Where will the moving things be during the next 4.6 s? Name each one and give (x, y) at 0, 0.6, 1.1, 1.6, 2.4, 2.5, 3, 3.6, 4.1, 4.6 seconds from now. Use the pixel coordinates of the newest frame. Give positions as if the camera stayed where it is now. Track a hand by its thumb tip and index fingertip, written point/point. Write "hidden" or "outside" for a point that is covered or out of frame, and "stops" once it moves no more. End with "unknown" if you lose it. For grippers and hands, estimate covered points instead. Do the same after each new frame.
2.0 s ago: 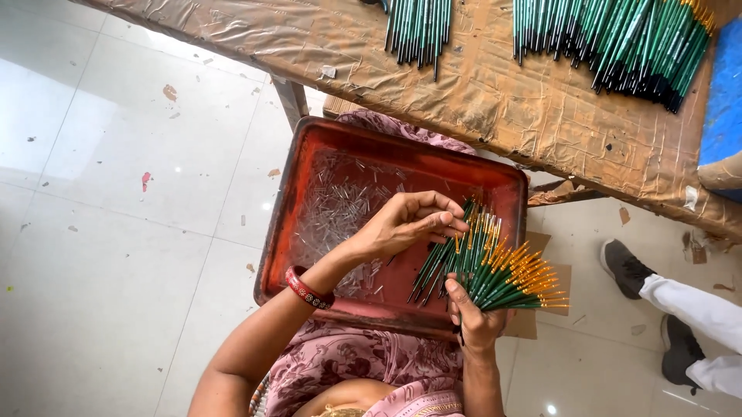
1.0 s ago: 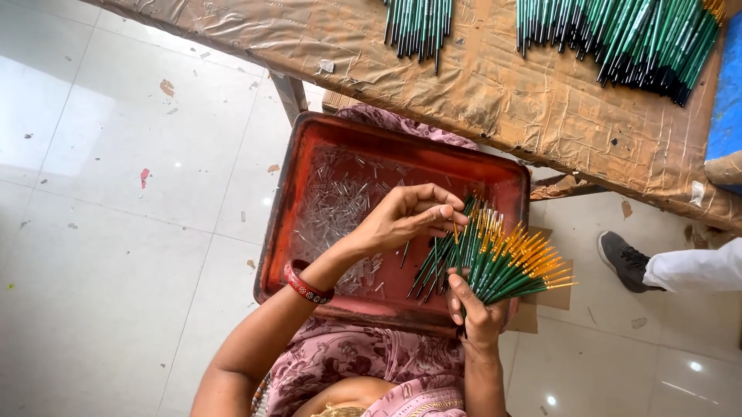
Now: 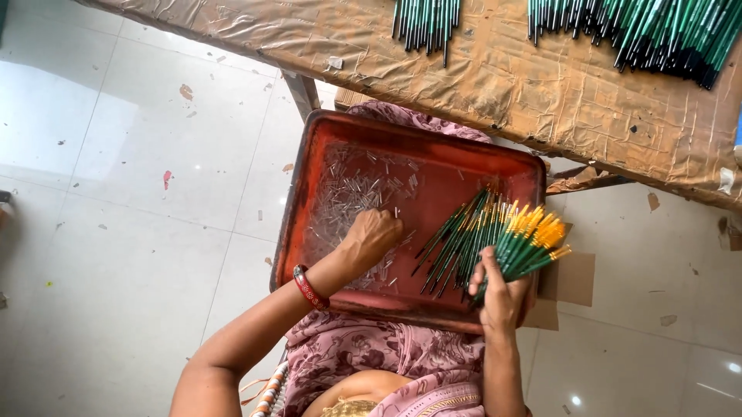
bunch of green paintbrushes with yellow bristles: (519, 249) (503, 249) (511, 254) (519, 274) (513, 257) (518, 260) (502, 268) (501, 258) (433, 258) (478, 246)
left hand: (382, 233)/(384, 233) (395, 207)/(394, 213) (443, 220)/(440, 210) (453, 193)/(471, 189) (461, 218)/(465, 211) (458, 209)/(470, 208) (465, 218)/(470, 221) (430, 276)/(435, 251) (369, 199)/(370, 199) (381, 230)/(384, 225)
right hand: (489, 251)/(484, 255) (469, 252)/(467, 244) (468, 258)/(465, 256) (462, 274)/(468, 273) (467, 260)/(467, 258) (464, 266)/(468, 261) (466, 266)/(467, 260) (468, 257)/(464, 259) (408, 279)/(404, 288) (446, 254)/(440, 258)

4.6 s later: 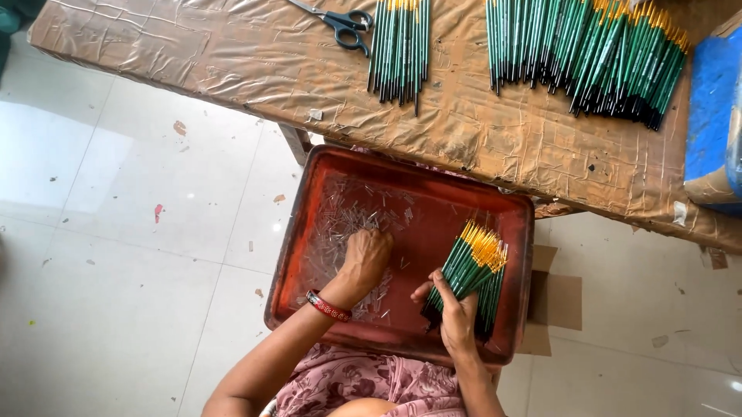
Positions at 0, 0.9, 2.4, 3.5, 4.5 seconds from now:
bunch of green paintbrushes with yellow bristles: (470, 266) (500, 287) (500, 285) (508, 293) (513, 289)
left hand: (377, 252)/(380, 247) (433, 215)/(448, 212) (444, 222)/(449, 220) (446, 230)/(453, 227) (440, 217)/(457, 214)
right hand: (439, 275)/(433, 279) (451, 285)/(460, 288) (458, 285)/(458, 279) (458, 291)/(461, 283) (462, 293)/(468, 286)

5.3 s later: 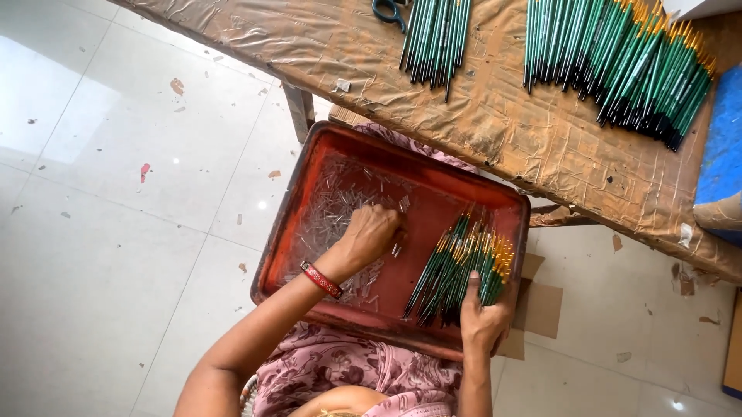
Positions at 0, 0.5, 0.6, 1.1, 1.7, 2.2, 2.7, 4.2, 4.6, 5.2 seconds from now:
bunch of green paintbrushes with yellow bristles: (489, 276) (488, 278) (471, 277) (463, 276) (461, 279) (458, 274) (461, 269) (476, 248) (455, 248) (478, 268)
left hand: (403, 232)/(400, 232) (393, 258)/(389, 252) (401, 273)/(396, 259) (375, 194)/(369, 194) (395, 207)/(393, 209) (400, 212)/(396, 209) (398, 207)/(394, 206) (370, 245)/(382, 247) (383, 210)/(391, 205) (388, 293)/(397, 294)
right hand: (476, 271)/(489, 269) (455, 276)/(452, 275) (449, 280)/(440, 281) (430, 281)/(420, 281) (434, 280)/(421, 280) (432, 275)/(420, 276) (434, 270)/(424, 273) (451, 251)/(444, 251) (434, 254)/(434, 252) (452, 267)/(440, 263)

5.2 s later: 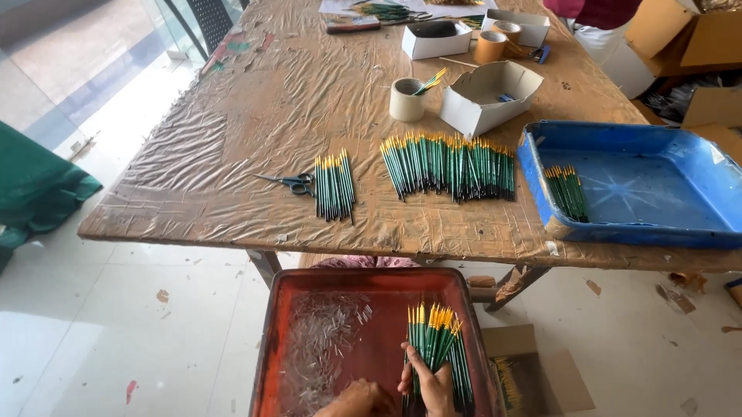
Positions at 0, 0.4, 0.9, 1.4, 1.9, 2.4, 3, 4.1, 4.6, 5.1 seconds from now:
bunch of green paintbrushes with yellow bristles: (432, 339) (413, 352) (426, 350) (433, 329) (455, 347) (423, 354) (437, 333) (409, 346) (423, 341) (443, 344)
left hand: (379, 405)/(388, 404) outside (327, 349)/(330, 347) (355, 336)/(356, 327) (381, 292)/(396, 291) (389, 310)/(392, 309) (383, 361)/(384, 357) (322, 322)/(323, 322) (363, 326)/(363, 324) (371, 305)/(386, 306)
right hand: (409, 348)/(402, 350) (399, 365)/(390, 368) (402, 362)/(395, 363) (408, 341)/(403, 341) (416, 359)/(418, 355) (408, 358)/(408, 360) (418, 342)/(413, 349) (392, 356)/(385, 361) (400, 354)/(394, 355) (406, 358)/(413, 352)

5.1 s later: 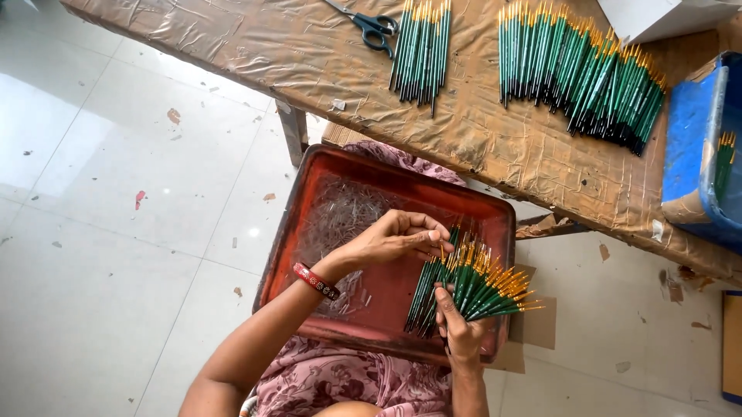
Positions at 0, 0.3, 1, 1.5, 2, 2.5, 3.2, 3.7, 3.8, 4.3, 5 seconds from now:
bunch of green paintbrushes with yellow bristles: (487, 295) (484, 293) (482, 284) (485, 289) (483, 279) (491, 292) (482, 282) (484, 286) (473, 287) (452, 271) (450, 278)
left hand: (435, 232)/(448, 238) (438, 244)/(445, 249) (434, 239)/(446, 245) (438, 239)/(448, 247) (419, 251)/(419, 239) (440, 232)/(452, 234) (432, 243)/(437, 240) (440, 242)/(446, 245) (437, 246)/(435, 240) (409, 270)/(407, 242) (355, 221)/(352, 219)
right hand: (441, 292)/(449, 288) (442, 289)/(444, 286) (443, 285)/(441, 278) (438, 287)/(443, 282) (449, 276)/(448, 267) (443, 291)/(447, 288) (445, 282)/(441, 276) (442, 285)/(445, 281) (439, 282)/(441, 280) (434, 277)/(441, 268) (431, 283)/(429, 277)

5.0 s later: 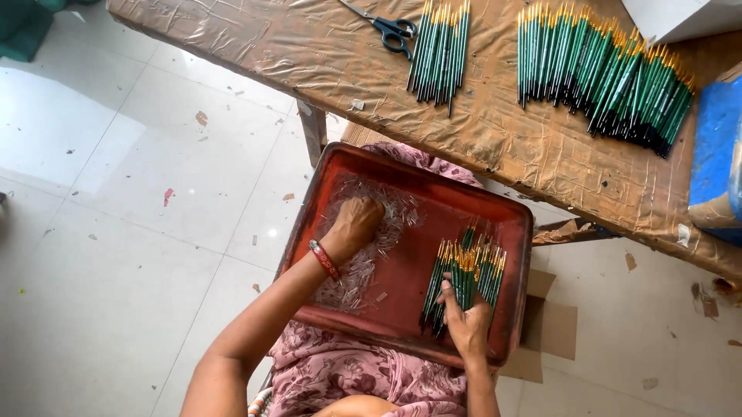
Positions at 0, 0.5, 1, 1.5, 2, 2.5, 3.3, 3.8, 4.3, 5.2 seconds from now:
bunch of green paintbrushes with yellow bristles: (466, 278) (481, 280) (500, 291) (501, 293) (496, 283) (503, 294) (495, 289) (495, 293) (464, 274) (448, 274)
left hand: (370, 221)/(368, 219) (393, 232)/(399, 232) (453, 237)/(463, 238) (460, 236)/(466, 237) (450, 244)/(460, 245) (460, 242)/(467, 245) (450, 238)/(459, 238) (454, 246)/(459, 248) (429, 253)/(430, 243) (392, 210)/(395, 204)
right hand: (446, 283)/(445, 277) (453, 282)/(447, 273) (459, 290)/(456, 288) (464, 288)/(457, 287) (464, 283)/(459, 274) (458, 290)/(457, 285) (456, 286)/(450, 285) (453, 291)/(448, 289) (443, 275)/(436, 276) (436, 284)/(436, 277)

